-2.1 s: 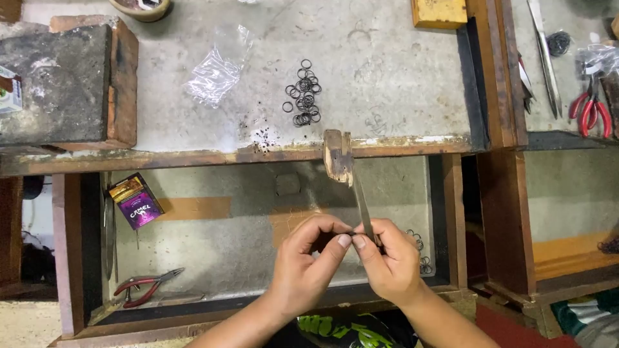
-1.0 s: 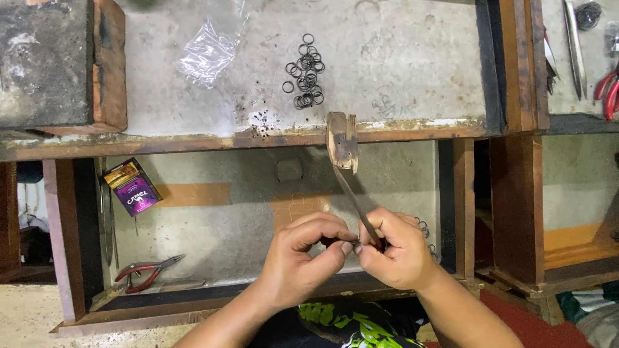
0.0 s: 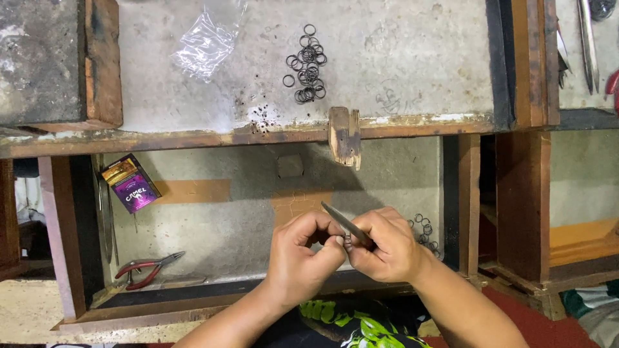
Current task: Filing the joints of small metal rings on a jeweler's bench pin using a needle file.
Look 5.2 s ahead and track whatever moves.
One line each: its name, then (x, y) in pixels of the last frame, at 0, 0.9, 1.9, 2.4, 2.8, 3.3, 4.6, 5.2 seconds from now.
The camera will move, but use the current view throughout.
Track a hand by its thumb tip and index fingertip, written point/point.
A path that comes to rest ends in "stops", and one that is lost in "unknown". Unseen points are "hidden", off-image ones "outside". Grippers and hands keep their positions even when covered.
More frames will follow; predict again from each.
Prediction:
metal hand file: (348, 225) (361, 206) (338, 229) (327, 248) (328, 247) (374, 213) (380, 169) (372, 190)
small dark metal ring: (348, 241) (350, 233) hidden hidden hidden (355, 233) (356, 174) (355, 173)
left hand: (336, 240)/(336, 241) (341, 235)/(343, 233) (337, 248)/(341, 252) (339, 259)/(331, 261) (342, 254)/(331, 257) (349, 234)/(353, 233) (356, 178)/(361, 181) (350, 178)/(354, 184)
right hand: (347, 248)/(354, 241) (355, 235)/(359, 227) (343, 252)/(346, 244) (343, 262)/(345, 257) (342, 259)/(348, 254) (358, 233)/(364, 229) (390, 200)/(379, 185) (385, 228)/(387, 207)

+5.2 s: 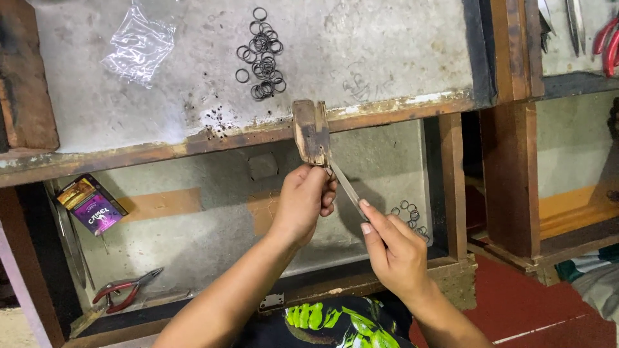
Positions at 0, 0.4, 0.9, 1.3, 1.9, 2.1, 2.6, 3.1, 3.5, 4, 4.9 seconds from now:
metal hand file: (348, 188) (344, 188) (343, 187) (356, 189) (350, 194) (353, 193) (346, 190) (347, 194) (349, 190) (330, 162) (335, 179)
right hand: (365, 227)/(365, 204) (360, 224)/(357, 207) (357, 224)/(355, 206) (363, 228)/(371, 204) (364, 232)/(365, 212) (367, 232)/(368, 213) (366, 235)/(367, 214) (369, 235)/(370, 216) (378, 233)/(368, 216) (362, 206)/(353, 192) (361, 212)/(352, 199)

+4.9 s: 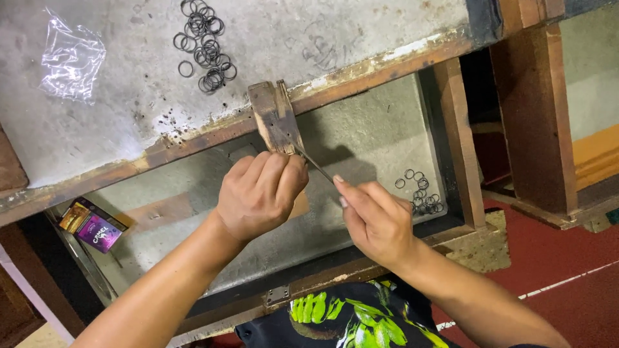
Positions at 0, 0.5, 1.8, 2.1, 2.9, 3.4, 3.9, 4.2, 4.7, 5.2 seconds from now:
metal hand file: (313, 164) (312, 161) (291, 141) (317, 165) (284, 129) (291, 126) (324, 162) (330, 178) (324, 168) (302, 149)
right hand: (349, 197)/(335, 184) (352, 196)/(338, 184) (336, 179)/(320, 168) (353, 197)/(339, 185) (329, 173)/(315, 160) (335, 174)/(320, 159) (370, 204)/(356, 188) (375, 217)/(360, 202) (366, 204)/(350, 190) (353, 188)/(338, 176)

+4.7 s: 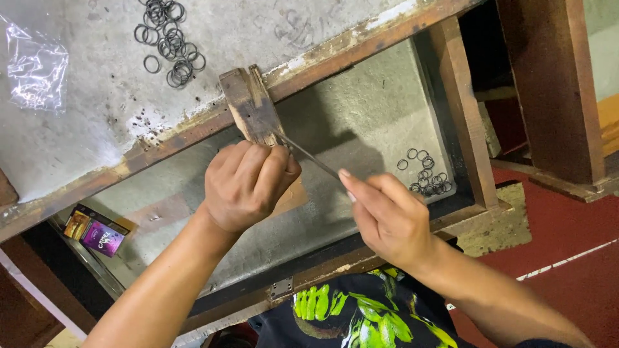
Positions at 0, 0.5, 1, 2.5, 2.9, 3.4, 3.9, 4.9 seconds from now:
metal hand file: (311, 157) (284, 139) (280, 132) (261, 118) (282, 138) (292, 139) (339, 119) (276, 111)
left hand: (286, 156)/(280, 160) (281, 152)/(279, 159) (280, 152)/(279, 161) (280, 153)/(280, 161) (284, 155)/(279, 162) (289, 155)/(281, 155) (287, 162)/(270, 159) (292, 159)/(299, 157)
right hand: (360, 191)/(341, 178) (343, 176)/(325, 164) (335, 172)/(315, 157) (319, 155)/(297, 143) (340, 173)/(322, 162) (342, 177)/(328, 161) (343, 168)/(342, 147) (295, 152)/(291, 149)

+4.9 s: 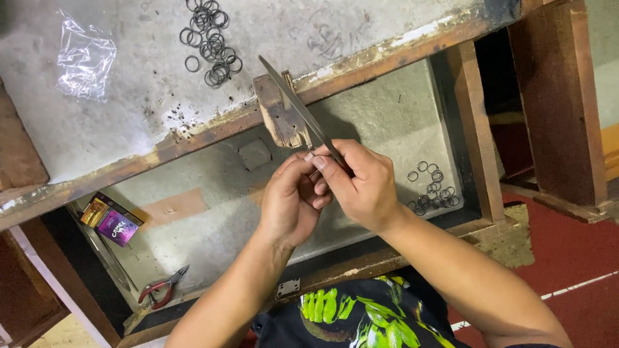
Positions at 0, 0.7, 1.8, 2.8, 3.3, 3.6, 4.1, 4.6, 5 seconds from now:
metal hand file: (306, 114) (312, 84) (315, 91) (334, 123) (323, 154) (330, 161) (327, 156) (318, 144) (291, 123)
left hand: (312, 162)/(319, 161) (313, 156)/(315, 162) (299, 155)/(305, 155) (303, 151)/(304, 164) stops
right hand: (320, 154)/(316, 151) (317, 142)/(319, 143) (311, 149)/(310, 147) (357, 172)/(340, 146) (355, 195)/(339, 169) (364, 200)/(345, 176) (362, 190)/(340, 169) (360, 184)/(341, 165) (342, 163)/(320, 145)

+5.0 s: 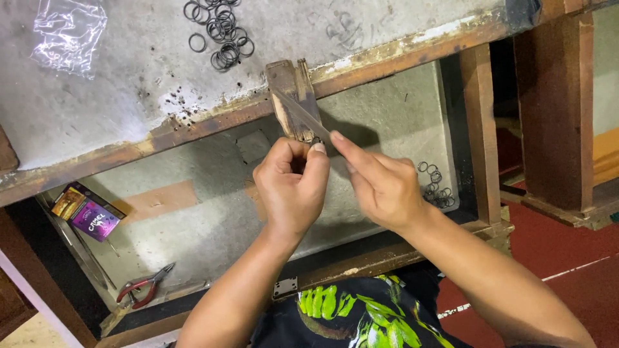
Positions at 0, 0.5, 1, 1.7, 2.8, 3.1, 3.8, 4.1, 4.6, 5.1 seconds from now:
metal hand file: (305, 116) (290, 105) (291, 109) (305, 112) (304, 99) (341, 141) (353, 149) (353, 148) (353, 155) (348, 152)
left hand: (313, 146)/(313, 163) (312, 147)/(312, 162) (310, 147)/(311, 162) (312, 147)/(312, 162) (313, 147)/(314, 160) (313, 147)/(316, 160) (322, 153)/(323, 158) (325, 155)/(324, 162) (322, 148)/(320, 152) (320, 144)/(323, 147)
right hand: (355, 161)/(335, 141) (341, 150)/(323, 131) (344, 155)/(326, 135) (353, 159)/(333, 138) (348, 151)/(332, 126) (376, 187)/(359, 162) (382, 184)/(371, 159) (382, 183)/(371, 158) (379, 185)/(365, 160) (390, 183)/(372, 168)

